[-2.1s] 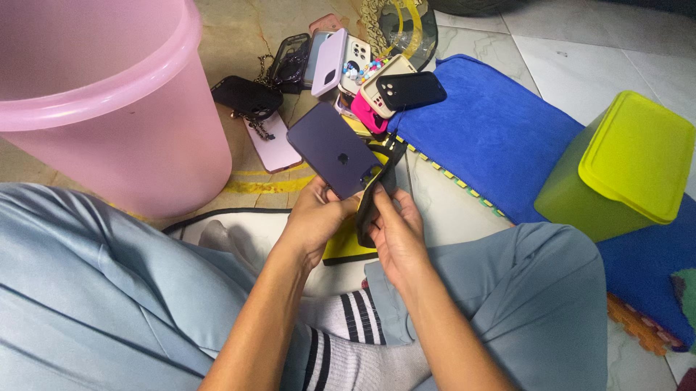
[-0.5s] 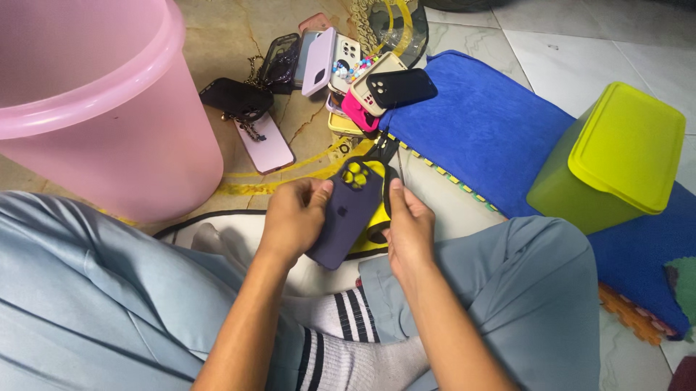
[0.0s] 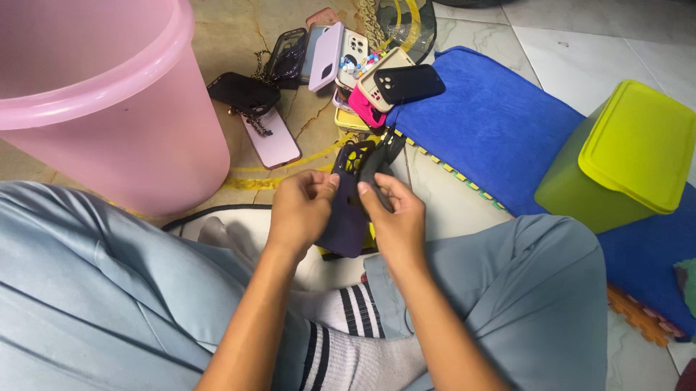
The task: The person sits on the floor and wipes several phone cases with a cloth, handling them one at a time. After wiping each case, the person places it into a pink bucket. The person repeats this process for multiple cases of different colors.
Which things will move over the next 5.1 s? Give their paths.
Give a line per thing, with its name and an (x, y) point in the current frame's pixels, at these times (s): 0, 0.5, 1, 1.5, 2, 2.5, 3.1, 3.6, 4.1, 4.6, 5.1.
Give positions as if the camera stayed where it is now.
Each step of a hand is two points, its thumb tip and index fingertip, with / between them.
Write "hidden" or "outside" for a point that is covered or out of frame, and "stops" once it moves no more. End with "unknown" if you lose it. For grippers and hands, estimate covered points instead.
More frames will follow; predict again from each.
dark purple phone case: (347, 200) (328, 188) (329, 186) (349, 171) (343, 185) (327, 172) (330, 173) (338, 179) (340, 165) (344, 146) (347, 147)
yellow and gray cloth: (373, 185) (369, 193) (373, 203) (354, 228) (371, 193) (363, 191) (361, 195) (367, 200) (369, 188) (365, 182) (373, 178)
left hand: (335, 175)/(334, 184) (326, 169)/(328, 173) (315, 163)/(323, 165) (354, 176)/(360, 176) (340, 188)/(348, 186) (319, 177)/(321, 168) (316, 178)/(313, 163) (325, 182)/(325, 168) (321, 182)/(327, 167) (332, 188)/(340, 173) (332, 188)/(336, 173)
right hand: (360, 181)/(370, 167) (333, 208)/(338, 177) (345, 203)/(351, 177) (361, 190)/(359, 171) (355, 196)/(353, 175) (341, 210)/(335, 191) (340, 217)/(334, 203) (354, 216)/(348, 205) (346, 207)/(332, 191) (354, 196)/(343, 170) (353, 195)/(345, 165)

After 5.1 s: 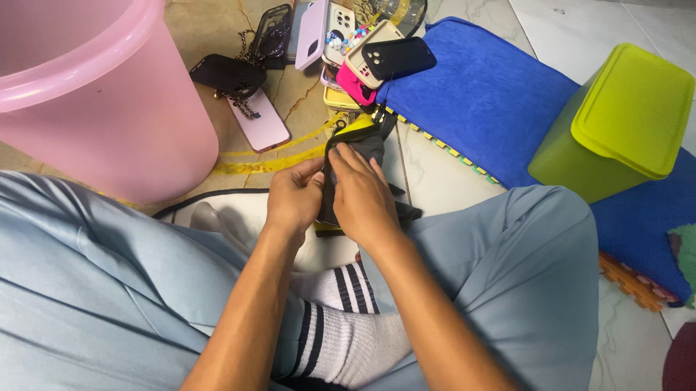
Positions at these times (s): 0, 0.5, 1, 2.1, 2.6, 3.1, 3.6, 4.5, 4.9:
dark purple phone case: (336, 133) (323, 140) (316, 165) (312, 165) (321, 175) (325, 174) (314, 162) (313, 167) (334, 184)
yellow and gray cloth: (363, 163) (357, 169) (359, 182) (357, 186) (357, 175) (363, 177) (363, 185) (361, 185) (369, 177)
left hand: (322, 175)/(326, 159) (311, 166)/(315, 154) (300, 171)/(297, 158) (305, 174)/(300, 162) (309, 179)/(310, 167) (311, 180)/(312, 168) (305, 178)/(304, 166) (297, 173)/(296, 163) (329, 187)/(332, 176)
right hand: (343, 181)/(335, 151) (336, 211)/(322, 192) (330, 214)/(325, 191) (325, 214)/(320, 197) (335, 194)/(333, 173) (332, 194)/(332, 170) (320, 199)/(314, 174) (329, 211)/(322, 193) (348, 182)/(343, 153)

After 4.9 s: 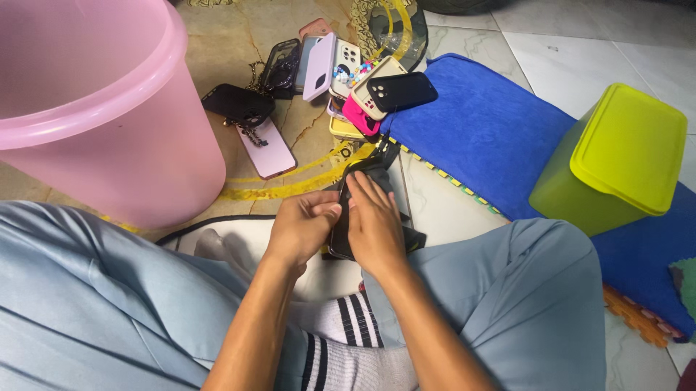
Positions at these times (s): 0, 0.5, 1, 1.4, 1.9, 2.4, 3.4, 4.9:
dark purple phone case: (339, 206) (325, 185) (326, 195) (344, 214) (339, 191) (324, 185) (326, 201) (321, 190)
yellow and gray cloth: (375, 201) (361, 194) (360, 199) (370, 200) (365, 219) (362, 209) (360, 222) (356, 226)
left hand: (335, 210)/(337, 199) (312, 194)/(310, 186) (309, 194)/(307, 182) (331, 207)/(331, 194) (318, 193)/(321, 186) (325, 196)/(324, 191) (306, 183)/(273, 169) (323, 189)/(327, 193)
right hand: (354, 206)/(350, 176) (333, 229)/(330, 203) (346, 213)/(347, 199) (357, 210)/(360, 199) (383, 182)/(385, 174) (337, 226)/(341, 216) (366, 205)/(365, 203) (359, 206)/(351, 201)

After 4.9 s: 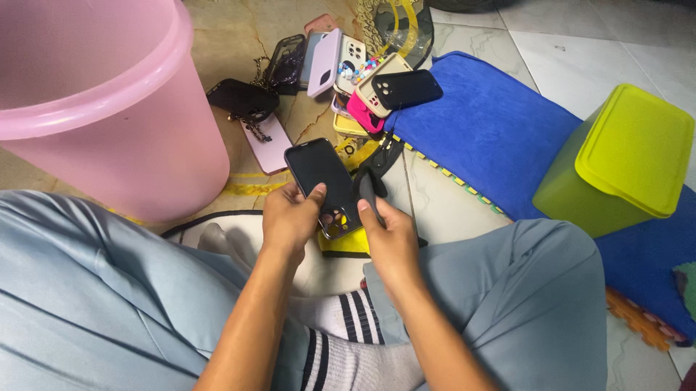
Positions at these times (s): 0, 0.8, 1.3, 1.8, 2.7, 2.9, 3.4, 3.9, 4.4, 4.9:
dark purple phone case: (324, 187) (337, 192) (319, 169) (331, 169) (146, 112) (114, 85) (125, 93) (133, 95) (145, 176) hidden
yellow and gray cloth: (359, 223) (361, 219) (370, 190) (350, 229) (334, 218) (265, 196) (242, 187) (230, 189) (220, 203) (208, 207)
left hand: (327, 185)/(331, 190) (317, 179)/(312, 185) (307, 181)/(308, 188) (315, 161)/(331, 174) (110, 78)/(118, 87) (82, 67)/(66, 59) (110, 82)/(93, 66) (115, 110)/(118, 88) (148, 174)/(147, 143) (139, 186)/(157, 167)
right hand: (362, 202)/(354, 198) (384, 184)/(373, 179) (345, 195)/(348, 180) (354, 195)/(346, 191) (296, 109)/(289, 105) (170, 69)/(184, 76) (148, 96)/(169, 89) (147, 97)/(171, 93) (149, 128)/(180, 129) (135, 109)/(160, 106)

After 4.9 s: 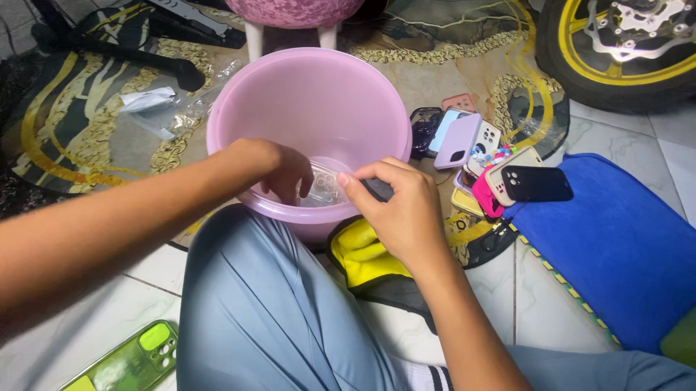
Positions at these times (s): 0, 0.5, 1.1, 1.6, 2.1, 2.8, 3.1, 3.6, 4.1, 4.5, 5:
yellow and gray cloth: (373, 266) (372, 267) (410, 273) (573, 291) (519, 301) (522, 300) (530, 302) (511, 293) (496, 291) (500, 298) (495, 290)
light pink phone case: (417, 217) (417, 217) (417, 217) (417, 217) (391, 192) (437, 242) (446, 259) (456, 235) (448, 238) (442, 242) (437, 269)
left hand: (288, 209)/(300, 194) (288, 214)/(293, 205) (313, 122)/(317, 115) (426, 237)/(411, 206) (411, 212)/(367, 182) (424, 283)/(400, 237) (436, 268)/(422, 252) (427, 236)/(441, 246) (419, 248)/(436, 257) (414, 243)/(433, 252) (417, 233)/(418, 222)
right hand: (343, 179)/(355, 177) (332, 184)/(347, 185) (470, 232)/(466, 221) (675, 278)/outside (468, 267)/(454, 268) (492, 261)/(475, 257) (510, 262)/(492, 254) (455, 278)/(456, 257) (438, 286)/(436, 266) (446, 287)/(449, 263) (455, 268)/(459, 246)

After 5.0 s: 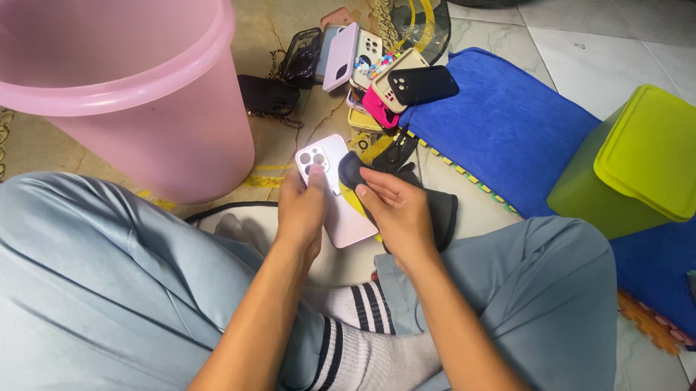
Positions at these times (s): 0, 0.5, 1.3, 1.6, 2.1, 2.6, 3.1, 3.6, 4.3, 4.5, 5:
light pink phone case: (336, 191) (341, 199) (329, 185) (314, 181) (355, 209) (343, 181) (376, 188) (368, 188) (355, 177) (354, 199) (361, 155)
left hand: (317, 166)/(320, 156) (323, 171)/(327, 160) (309, 166)/(311, 154) (291, 166)/(294, 155) (344, 177)/(348, 170) (339, 173)/(318, 155) (389, 223)/(359, 166) (357, 182)/(391, 193) (339, 183)/(346, 177) (347, 195)/(360, 185) (343, 200)/(350, 202)
right hand: (359, 190)/(361, 169) (361, 180)/(363, 166) (361, 190)/(359, 175) (358, 202)/(358, 182) (372, 166)/(374, 151) (362, 200)/(365, 193) (414, 147)/(399, 154) (416, 151)/(397, 148) (376, 170)/(379, 157) (376, 159)/(383, 142) (346, 205)/(352, 181)

